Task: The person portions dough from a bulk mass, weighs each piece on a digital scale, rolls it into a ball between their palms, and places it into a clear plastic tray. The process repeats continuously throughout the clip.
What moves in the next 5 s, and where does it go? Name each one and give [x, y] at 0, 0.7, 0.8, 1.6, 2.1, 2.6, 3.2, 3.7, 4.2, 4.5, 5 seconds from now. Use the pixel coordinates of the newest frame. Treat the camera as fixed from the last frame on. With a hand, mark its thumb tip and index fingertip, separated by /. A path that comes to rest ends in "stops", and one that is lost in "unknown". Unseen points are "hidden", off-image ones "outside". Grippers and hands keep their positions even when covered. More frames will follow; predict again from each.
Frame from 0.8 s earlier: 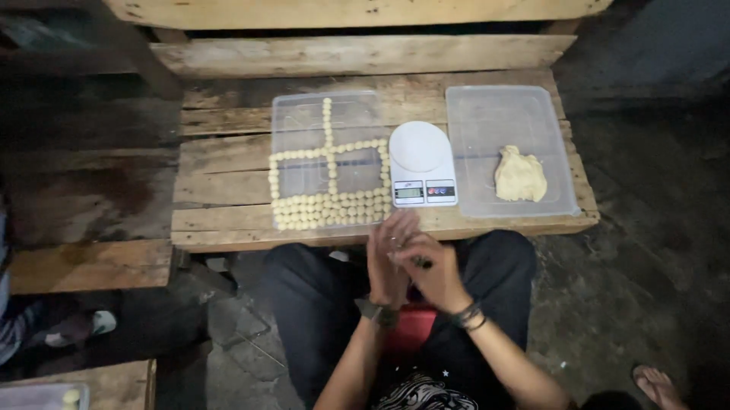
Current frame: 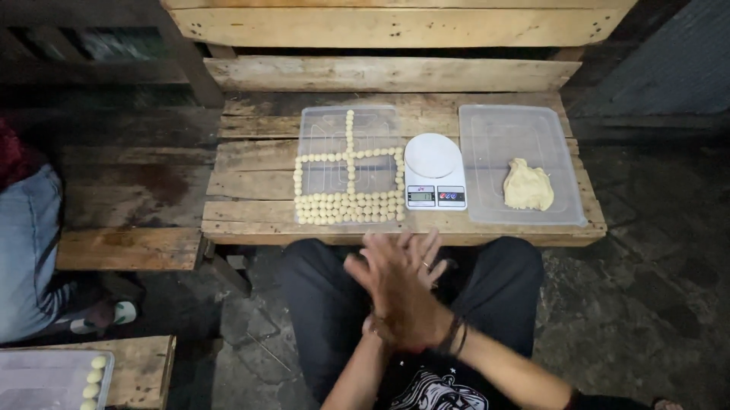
small dough ball: hidden hidden hidden hidden hidden [407, 271] [365, 166] [343, 109] [347, 114] [347, 111] [347, 107]
left hand: [339, 255]/[389, 223] [350, 254]/[399, 229] [342, 253]/[389, 228] [336, 256]/[382, 228] [374, 253]/[417, 242] [373, 254]/[404, 235] [365, 199]/[368, 200] [337, 115]/[339, 118] [344, 117]/[347, 115] [341, 115]/[350, 113] [340, 121]/[340, 119]
right hand: [362, 335]/[348, 263] [380, 270]/[403, 248] [375, 315]/[364, 263] [373, 299]/[372, 243] [359, 319]/[355, 262] [399, 236]/[403, 210] [423, 257]/[430, 267] [409, 278]/[406, 291] [406, 283]/[411, 295] [406, 284]/[411, 292] [431, 263]/[431, 265]

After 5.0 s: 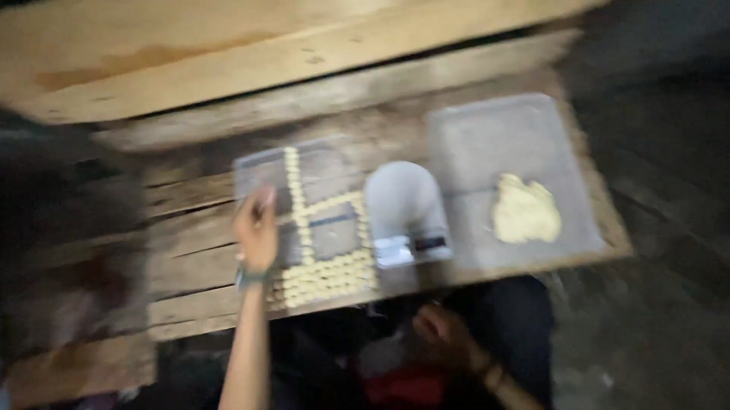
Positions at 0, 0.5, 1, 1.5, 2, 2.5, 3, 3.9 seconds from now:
small piece of dough: hidden hidden hidden [516, 178] [400, 181] [395, 195] stops
left hand: [271, 196]/[273, 189] [293, 354]/[304, 343] [296, 353]/[309, 341] stops
right hand: [422, 325]/[423, 328] [499, 180]/[505, 176] [515, 184]/[515, 191] [523, 185]/[517, 180] [415, 191]/[398, 178] [434, 186]/[428, 185] [515, 189]/[513, 190] [403, 196]/[397, 198]

